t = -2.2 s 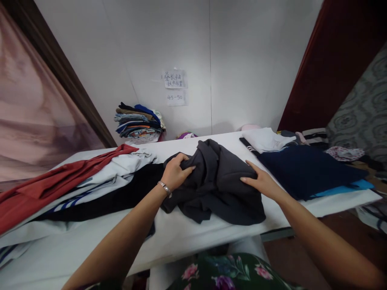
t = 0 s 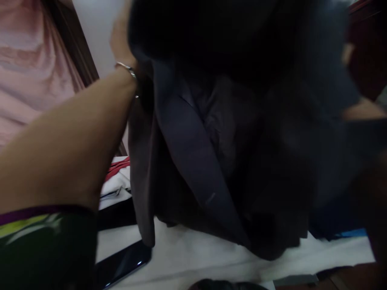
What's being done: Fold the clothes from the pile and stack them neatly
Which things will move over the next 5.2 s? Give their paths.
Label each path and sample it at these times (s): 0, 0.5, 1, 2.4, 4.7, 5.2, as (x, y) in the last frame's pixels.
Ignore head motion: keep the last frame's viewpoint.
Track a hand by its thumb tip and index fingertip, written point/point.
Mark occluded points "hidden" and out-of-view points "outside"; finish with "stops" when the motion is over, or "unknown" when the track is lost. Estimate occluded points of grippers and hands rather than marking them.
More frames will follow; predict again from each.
dark gray blazer: hidden (215, 196) (213, 199) (224, 218) (204, 210) (210, 208)

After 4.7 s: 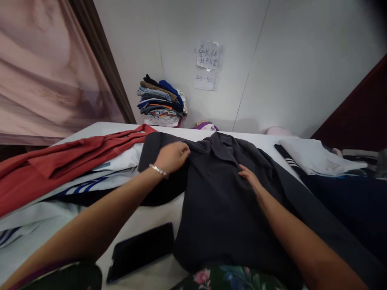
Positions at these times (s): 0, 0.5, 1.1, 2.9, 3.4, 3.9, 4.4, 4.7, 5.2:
dark gray blazer: (233, 201) (239, 200) (247, 207) hidden (225, 188) (228, 196) (235, 200) (240, 202) (244, 203)
left hand: (188, 152)/(188, 153) (194, 212)/(188, 198) (194, 233)/(181, 211) unknown
right hand: (240, 173)/(238, 164) (250, 191)/(253, 178) (262, 220)/(262, 195) (218, 175)/(219, 166) (210, 166)/(212, 159) (214, 171)/(217, 164) (250, 217)/(245, 203) (258, 241)/(252, 222) (267, 234)/(259, 216)

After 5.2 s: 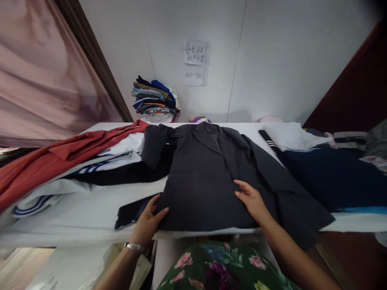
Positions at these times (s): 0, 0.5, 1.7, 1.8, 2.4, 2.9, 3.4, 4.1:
dark gray blazer: (218, 174) (216, 177) (214, 177) (213, 177) (218, 176) (221, 179) (229, 178) (225, 178)
right hand: (235, 194)/(232, 184) (231, 185)/(233, 176) (224, 165)/(220, 157) (224, 165)/(219, 158) (254, 170)/(254, 161) (305, 146)/(301, 146) (257, 175)/(251, 172) (252, 187)/(245, 179)

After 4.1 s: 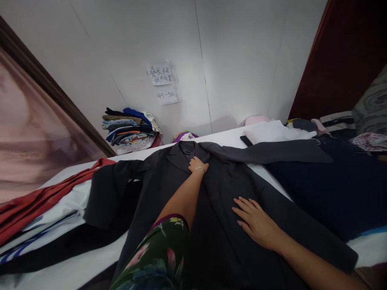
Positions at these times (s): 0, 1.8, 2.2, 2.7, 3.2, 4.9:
dark gray blazer: (209, 211) (204, 214) (206, 208) (200, 208) (203, 213) (199, 227)
right hand: (240, 222)/(231, 209) (216, 243)/(207, 241) (212, 261)/(205, 250) (289, 270)/(278, 256) outside outside

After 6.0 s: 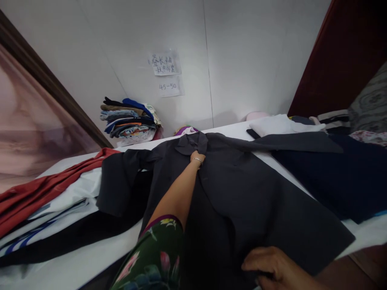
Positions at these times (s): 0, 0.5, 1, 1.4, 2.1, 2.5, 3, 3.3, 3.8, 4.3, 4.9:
dark gray blazer: (215, 197) (213, 190) (213, 192) (212, 196) (208, 201) (210, 194) (208, 194) (206, 190) (206, 185) (202, 185) (199, 184)
left hand: (205, 156)/(201, 153) (202, 152)/(200, 151) (200, 148)/(197, 152) (204, 179)/(198, 168) (218, 193)/(214, 181) stops
right hand: (266, 282)/(242, 282) (247, 278)/(240, 285) (252, 289)/(227, 269) outside/(229, 279) outside/(233, 283) (290, 191)/(294, 188) (277, 170)/(277, 161) (253, 148)/(257, 142) (244, 146)/(251, 133) (222, 140)/(222, 135) (215, 143)/(213, 134)

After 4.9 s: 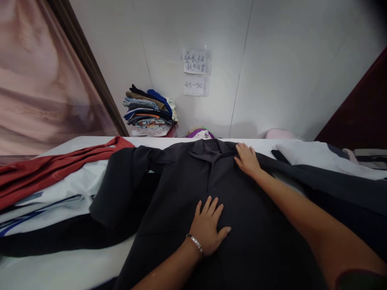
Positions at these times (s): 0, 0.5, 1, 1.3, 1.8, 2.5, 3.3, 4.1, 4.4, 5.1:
dark gray blazer: (209, 205) (211, 205) (209, 206) (212, 206) (211, 206) (213, 208) (219, 211) stops
right hand: (236, 158)/(235, 147) (233, 164)/(232, 160) (227, 151)/(224, 149) (236, 163)/(232, 161) (221, 158)/(224, 156) (205, 160)/(208, 156) (220, 191)/(218, 179) (272, 284)/(262, 251) outside/(310, 277) outside

